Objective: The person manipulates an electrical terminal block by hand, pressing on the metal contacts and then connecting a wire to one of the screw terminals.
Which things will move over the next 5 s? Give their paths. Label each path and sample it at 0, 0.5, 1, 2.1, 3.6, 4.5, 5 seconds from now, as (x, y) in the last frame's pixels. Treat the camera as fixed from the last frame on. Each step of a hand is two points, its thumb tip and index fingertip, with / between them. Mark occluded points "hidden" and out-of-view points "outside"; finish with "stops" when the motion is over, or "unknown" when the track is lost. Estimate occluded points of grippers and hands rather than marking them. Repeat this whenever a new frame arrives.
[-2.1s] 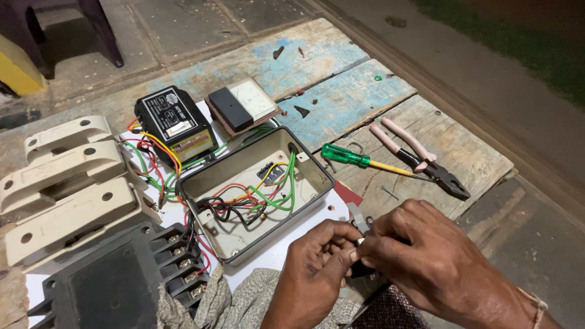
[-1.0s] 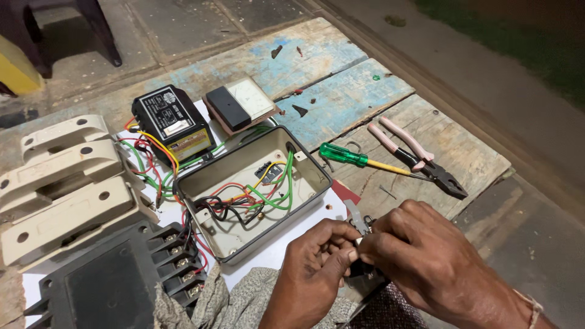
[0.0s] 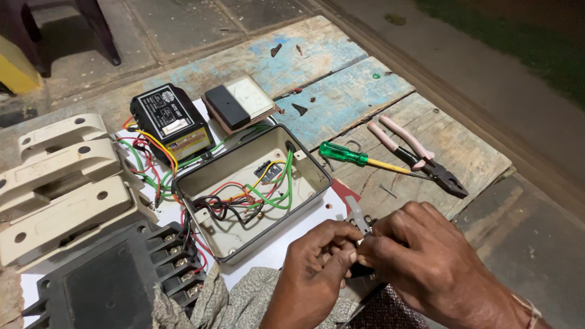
black terminal block with metal lever: (363, 256) (362, 255) (365, 256) (389, 248) (386, 251) (386, 244) (385, 244)
left hand: (354, 250)/(363, 240) (350, 250)/(359, 240) (356, 253)/(364, 242) (360, 262)/(369, 254) (362, 257)/(368, 247) (372, 265)/(371, 247) (373, 266)/(370, 247)
right hand: (368, 264)/(369, 250) (363, 262)/(373, 249) (372, 264)/(373, 248) (413, 242)/(409, 235) (366, 216)/(361, 223) (390, 272)/(387, 252) (387, 270)/(384, 250)

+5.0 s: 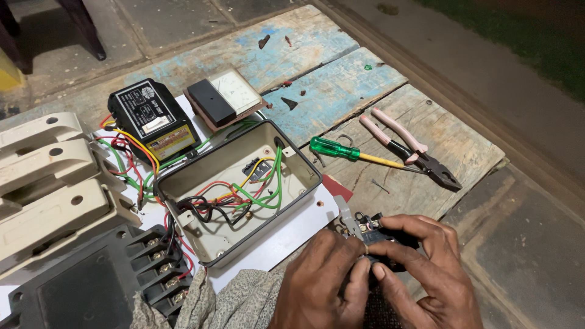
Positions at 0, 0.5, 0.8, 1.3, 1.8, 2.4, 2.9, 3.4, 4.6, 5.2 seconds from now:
black terminal block with metal lever: (376, 241) (374, 241) (372, 242) (378, 243) (375, 244) (371, 246) (370, 248) (373, 247) (377, 249) (391, 237)
left hand: (363, 265)/(360, 246) (361, 266)/(360, 246) (361, 267)/(361, 247) (361, 267)/(352, 244) (360, 268)/(349, 248) (368, 273)/(342, 224) (354, 265)/(351, 230) (355, 261)/(350, 231) (367, 280)/(355, 242) (395, 261)/(369, 227)
right hand: (378, 268)/(374, 247) (377, 274)/(375, 248) (377, 280)/(371, 243) (387, 262)/(389, 225) (371, 243)/(366, 215) (370, 239)/(365, 217) (372, 234)/(362, 218) (375, 249)/(371, 237) (376, 270)/(368, 225) (404, 241)/(379, 210)

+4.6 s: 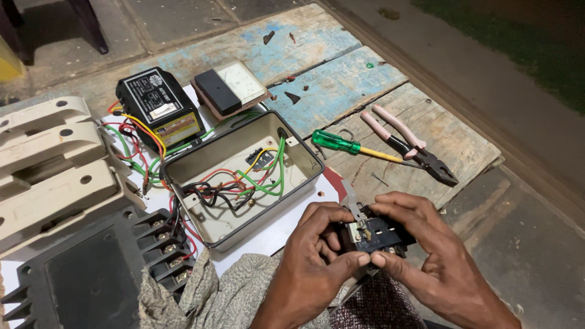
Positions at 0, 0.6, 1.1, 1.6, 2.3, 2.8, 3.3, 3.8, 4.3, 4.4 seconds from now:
black terminal block with metal lever: (377, 235) (390, 224) (390, 219) (378, 226) (371, 232) (371, 231) (375, 231) (372, 233) stops
left hand: (367, 264)/(356, 228) (394, 245)/(370, 214) (397, 234)/(372, 208) (367, 248)/(357, 217) (363, 255)/(353, 224) (362, 256)/(353, 224) (365, 257)/(354, 213) (361, 258)/(359, 217) stops
right hand: (376, 255)/(369, 212) (402, 228)/(379, 200) (405, 219)/(382, 193) (378, 241)/(366, 212) (375, 257)/(368, 227) (376, 261)/(368, 228) (379, 234)/(372, 214) (371, 229)/(368, 228) (371, 230)/(376, 236) (370, 226)/(368, 231)

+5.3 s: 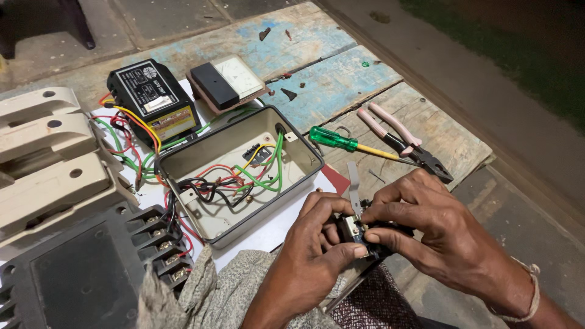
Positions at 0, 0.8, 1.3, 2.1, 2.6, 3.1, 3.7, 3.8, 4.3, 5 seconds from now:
black terminal block with metal lever: (369, 234) (368, 235) (373, 235) (376, 237) (379, 234) stops
left hand: (363, 254)/(355, 221) (361, 257)/(355, 224) (365, 257)/(356, 223) (354, 240)/(360, 224) (346, 251)/(361, 228) (350, 253)/(370, 229) (352, 249)/(362, 230) (357, 242)/(358, 231) (361, 240)/(357, 230) (367, 241)/(370, 226)
right hand: (373, 240)/(363, 218) (368, 241)/(363, 221) (383, 224)/(373, 213) (370, 207)/(363, 207) (388, 220)/(374, 209) (392, 221)/(378, 211) (388, 225)/(374, 213) (387, 223)/(373, 213) (385, 226)/(372, 213) (387, 243)/(375, 223)

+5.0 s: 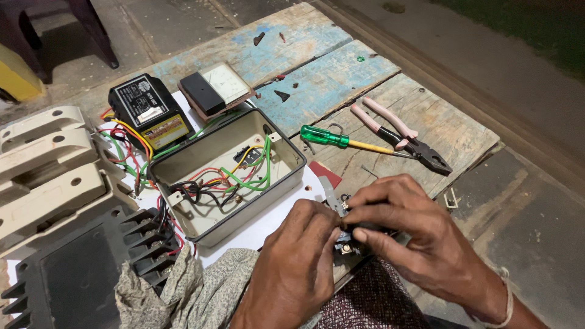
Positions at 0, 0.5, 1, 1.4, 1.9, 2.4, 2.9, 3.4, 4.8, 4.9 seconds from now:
right hand: (359, 238)/(347, 218) (357, 245)/(342, 222) (360, 244)/(356, 201) (360, 242)/(354, 204) (362, 243)/(356, 200) (362, 245)/(354, 195) (363, 241)/(355, 196) (362, 239)/(356, 196) (363, 239)/(355, 192) (362, 238)/(355, 191)

